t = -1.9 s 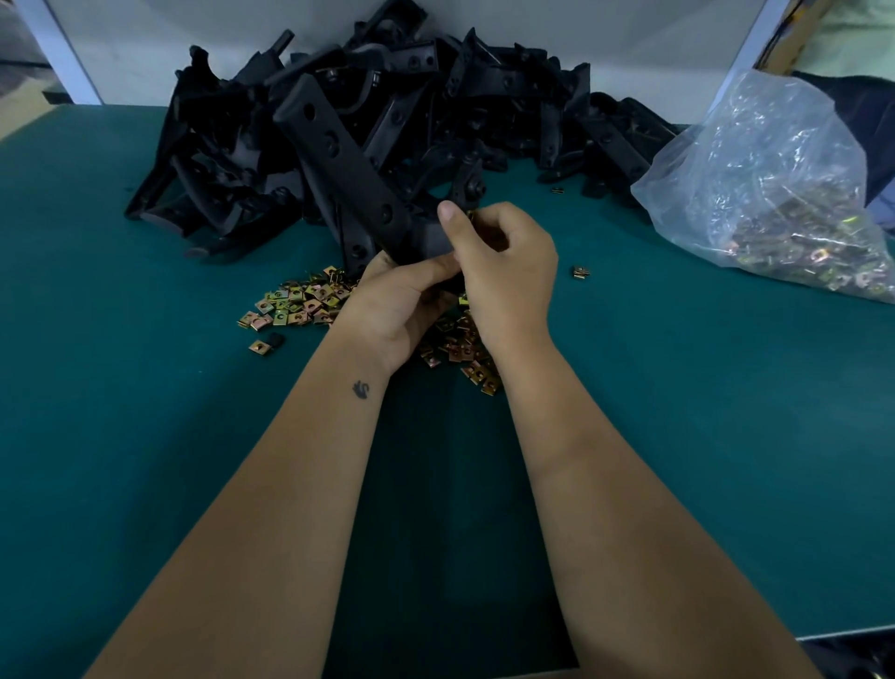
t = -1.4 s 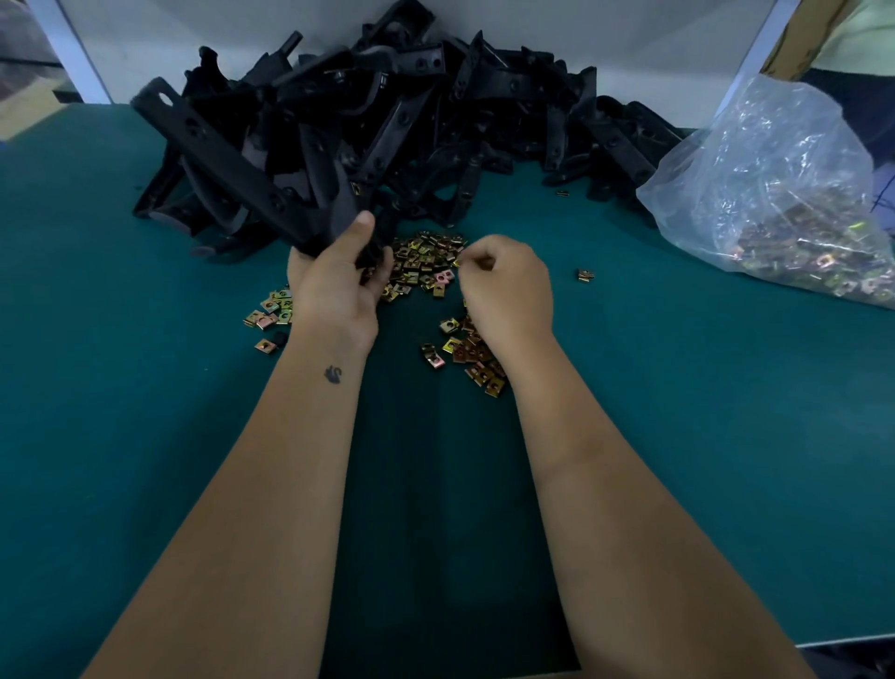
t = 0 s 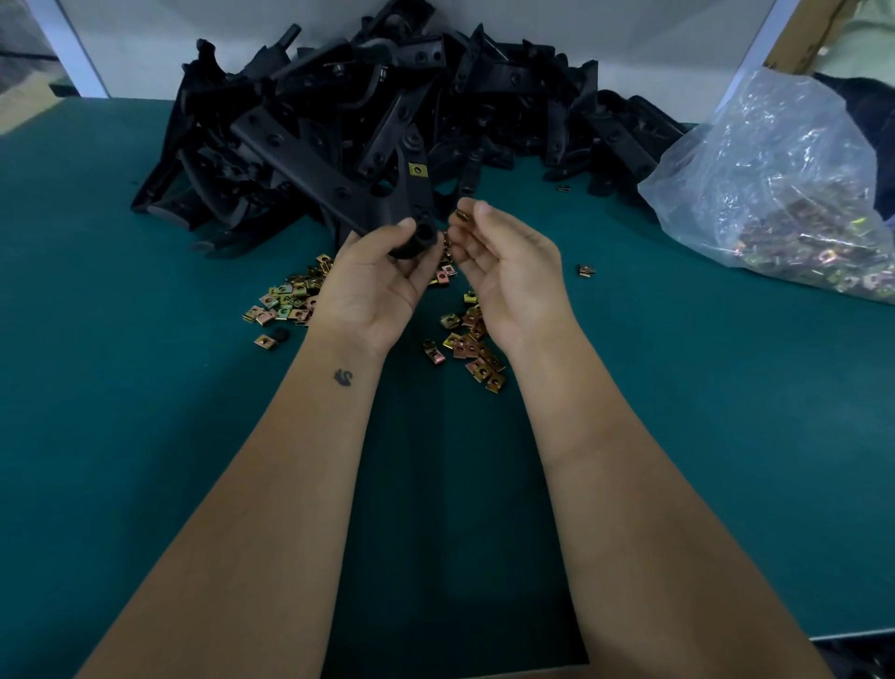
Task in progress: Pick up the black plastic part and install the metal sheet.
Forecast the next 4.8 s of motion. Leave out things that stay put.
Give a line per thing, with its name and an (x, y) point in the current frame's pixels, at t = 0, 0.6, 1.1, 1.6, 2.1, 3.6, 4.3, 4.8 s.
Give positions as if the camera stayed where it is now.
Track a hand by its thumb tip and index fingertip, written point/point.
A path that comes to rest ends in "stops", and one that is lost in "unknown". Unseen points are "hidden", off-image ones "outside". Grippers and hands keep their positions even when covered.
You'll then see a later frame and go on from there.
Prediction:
black plastic bracket: (357, 204) (356, 201) (356, 199) (357, 201) (358, 206) (368, 211) (384, 203) (376, 207)
brass-colored metal clip: (418, 169) (424, 177) (424, 179) (430, 178) (431, 172) (439, 176) (462, 181) (455, 178)
brass-colored metal clip: (461, 216) (448, 225) (440, 230) (446, 228) (457, 216) (457, 221) (468, 230) (464, 227)
left hand: (415, 223)/(408, 212) (413, 237)/(422, 208) (410, 241)/(423, 215) (421, 246)/(422, 212) (436, 245)/(430, 205) (441, 250)/(445, 213) (450, 260)/(450, 207) (444, 258)/(443, 220)
right hand: (470, 215)/(458, 210) (453, 232)/(454, 222) (445, 236)/(447, 229) (447, 234)/(451, 226) (435, 228)/(450, 221) (436, 226)/(449, 226) (437, 217)/(452, 235) (433, 215)/(446, 234)

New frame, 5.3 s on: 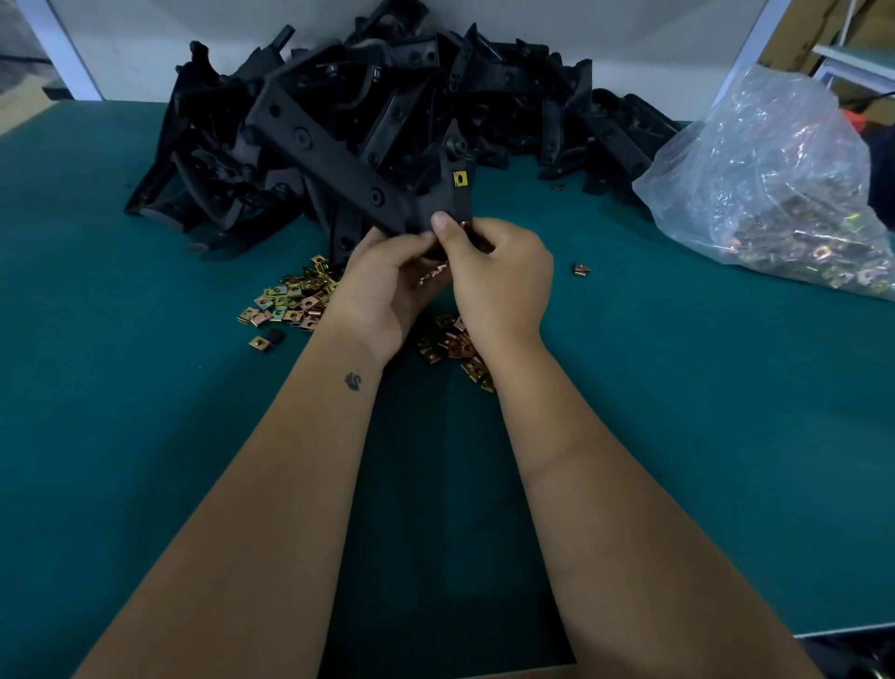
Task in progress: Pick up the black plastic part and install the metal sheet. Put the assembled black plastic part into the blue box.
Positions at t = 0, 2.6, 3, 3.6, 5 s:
black plastic bracket: hidden hidden hidden (361, 210) (426, 172)
left hand: (431, 242)/(434, 216) outside (521, 271)/(551, 272) (393, 272)/(375, 233) (329, 215)/(324, 189)

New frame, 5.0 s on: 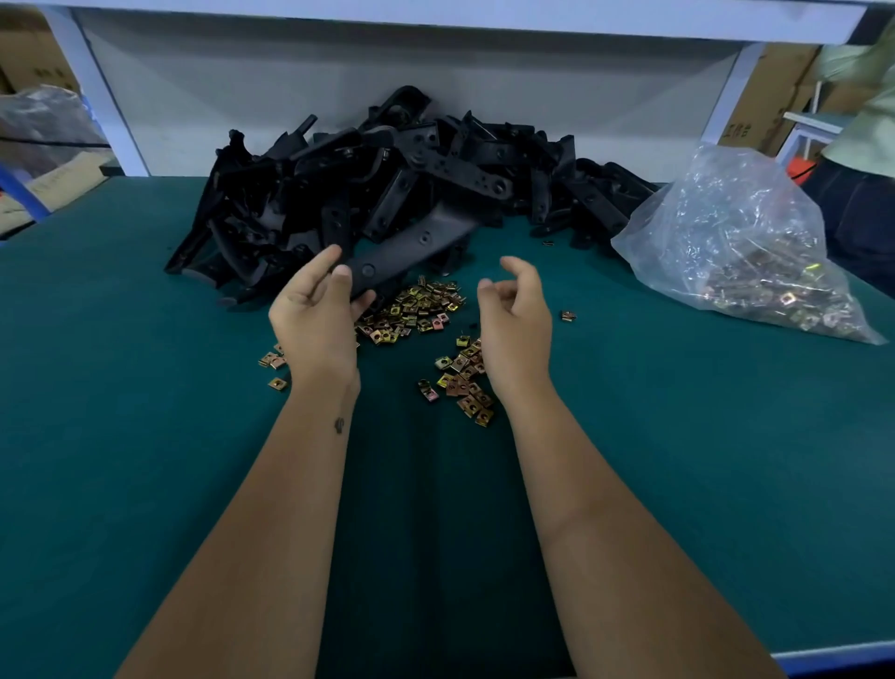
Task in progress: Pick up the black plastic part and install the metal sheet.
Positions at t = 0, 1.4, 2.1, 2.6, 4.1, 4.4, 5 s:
black plastic bracket: (427, 235) (348, 279) (371, 278) (387, 269) stops
brass-colored metal clip: hidden hidden (509, 297) (449, 295) (439, 294) stops
left hand: (342, 273)/(339, 251) (372, 284)/(375, 278) (394, 301)/(325, 232) (401, 304)/(437, 284) (434, 304)/(435, 294) stops
right hand: (487, 278)/(503, 253) (519, 324)/(501, 279) (516, 303)/(501, 287) (450, 302)/(439, 289) (447, 301)/(442, 289) (443, 306)/(439, 299) (443, 307)/(436, 299)

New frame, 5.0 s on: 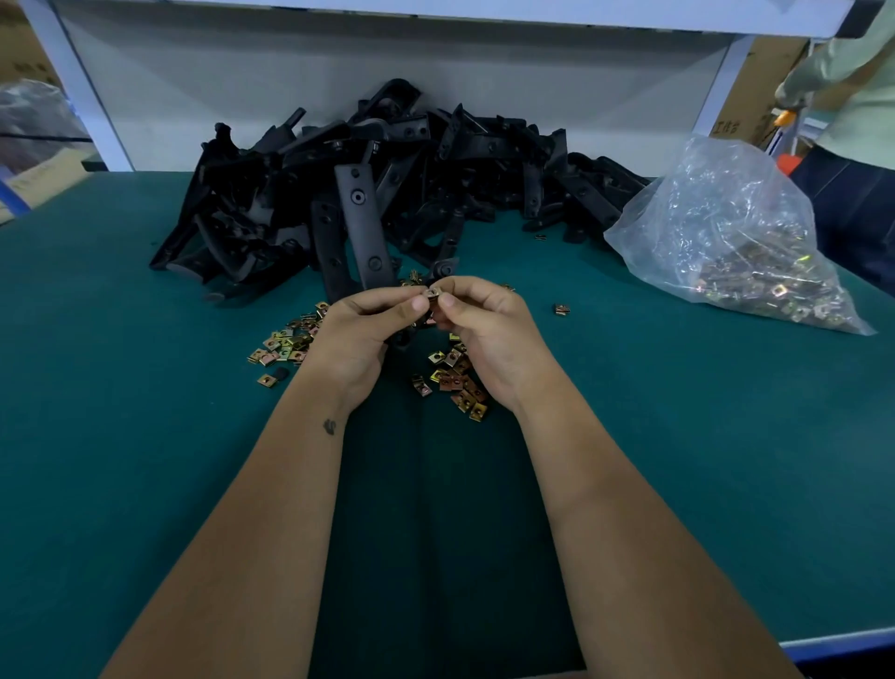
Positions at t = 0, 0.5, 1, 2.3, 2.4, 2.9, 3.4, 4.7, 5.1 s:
black plastic bracket: (376, 266) (373, 267) (377, 268) (370, 264) (370, 265) (311, 265) (329, 266) (381, 268) (381, 269)
left hand: (424, 301)/(430, 288) (422, 295)/(428, 287) (418, 298)/(427, 289) (421, 294)/(430, 290) (422, 295)/(432, 291) (369, 280)/(364, 263) (384, 284)/(377, 269) (427, 315)/(433, 265) (430, 317)/(435, 265)
right hand: (435, 300)/(428, 292) (440, 302)/(433, 295) (439, 306)/(430, 302) (436, 296)/(432, 298) (437, 295)/(433, 296) (470, 304)/(461, 279) (436, 325)/(439, 321) (447, 290)/(449, 278) (453, 284)/(451, 276)

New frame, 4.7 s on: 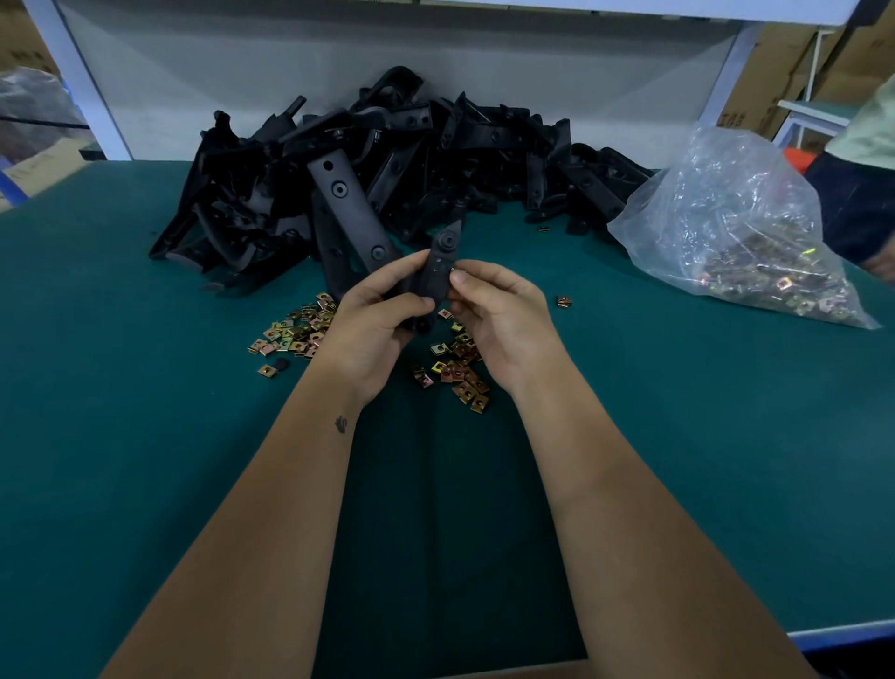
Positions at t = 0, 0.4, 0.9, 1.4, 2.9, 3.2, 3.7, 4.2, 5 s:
black plastic bracket: (383, 258) (383, 259) (383, 258) (377, 263) (337, 268) (340, 267) (339, 266) (347, 263) (346, 270)
brass-colored metal clip: (453, 270) (450, 270) (443, 273) (442, 265) (397, 233) (401, 232) (401, 233) (416, 242) (419, 251)
left hand: (429, 306)/(435, 255) (432, 307)/(437, 255) (438, 312)/(443, 261) (438, 287)/(442, 258) (399, 277)/(406, 237) (403, 275)/(408, 236) (404, 276)/(408, 237) (412, 287)/(416, 243) (420, 294)/(413, 257)

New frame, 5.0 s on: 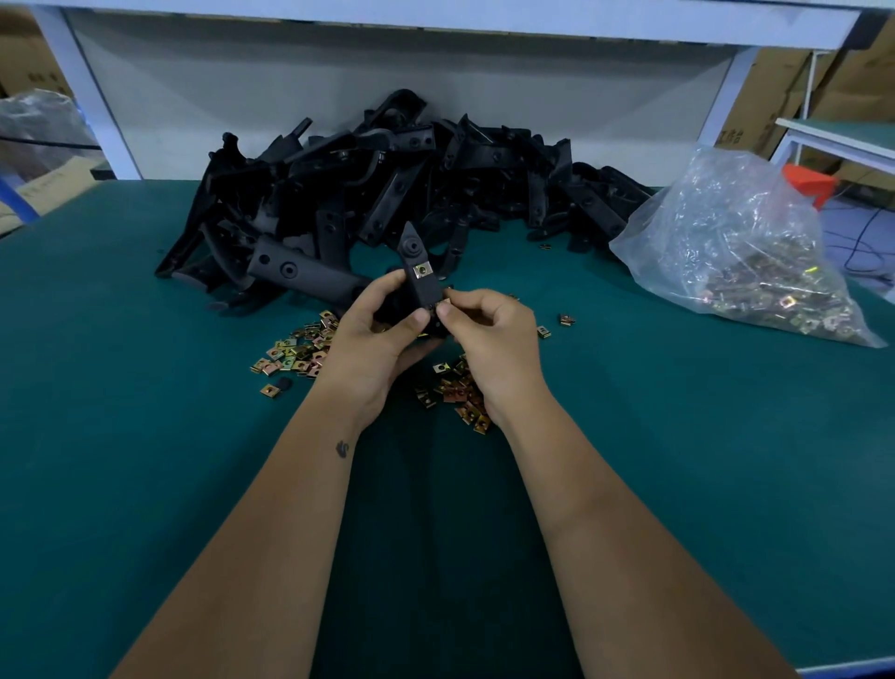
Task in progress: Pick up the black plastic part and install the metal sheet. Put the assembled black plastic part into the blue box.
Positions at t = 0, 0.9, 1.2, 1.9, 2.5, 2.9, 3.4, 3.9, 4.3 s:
black plastic bracket: (350, 290) (346, 291) (352, 296) (376, 293) outside outside hidden hidden hidden
brass-colored metal clip: (422, 270) (422, 258) (433, 269) (453, 252) outside outside hidden hidden hidden
brass-colored metal clip: (446, 297) (442, 296) (452, 294) (476, 290) outside outside hidden hidden hidden
left hand: (423, 313)/(416, 276) (417, 300)/(418, 270) (430, 306)/(434, 277) (444, 293)/(451, 261) outside outside outside (810, 389)/(884, 392) (419, 320)/(452, 313)
right hand: (441, 305)/(440, 290) (425, 312)/(432, 294) (434, 291)/(446, 269) (443, 288)/(449, 280) outside outside outside (888, 372)/outside (488, 308)/(484, 292)

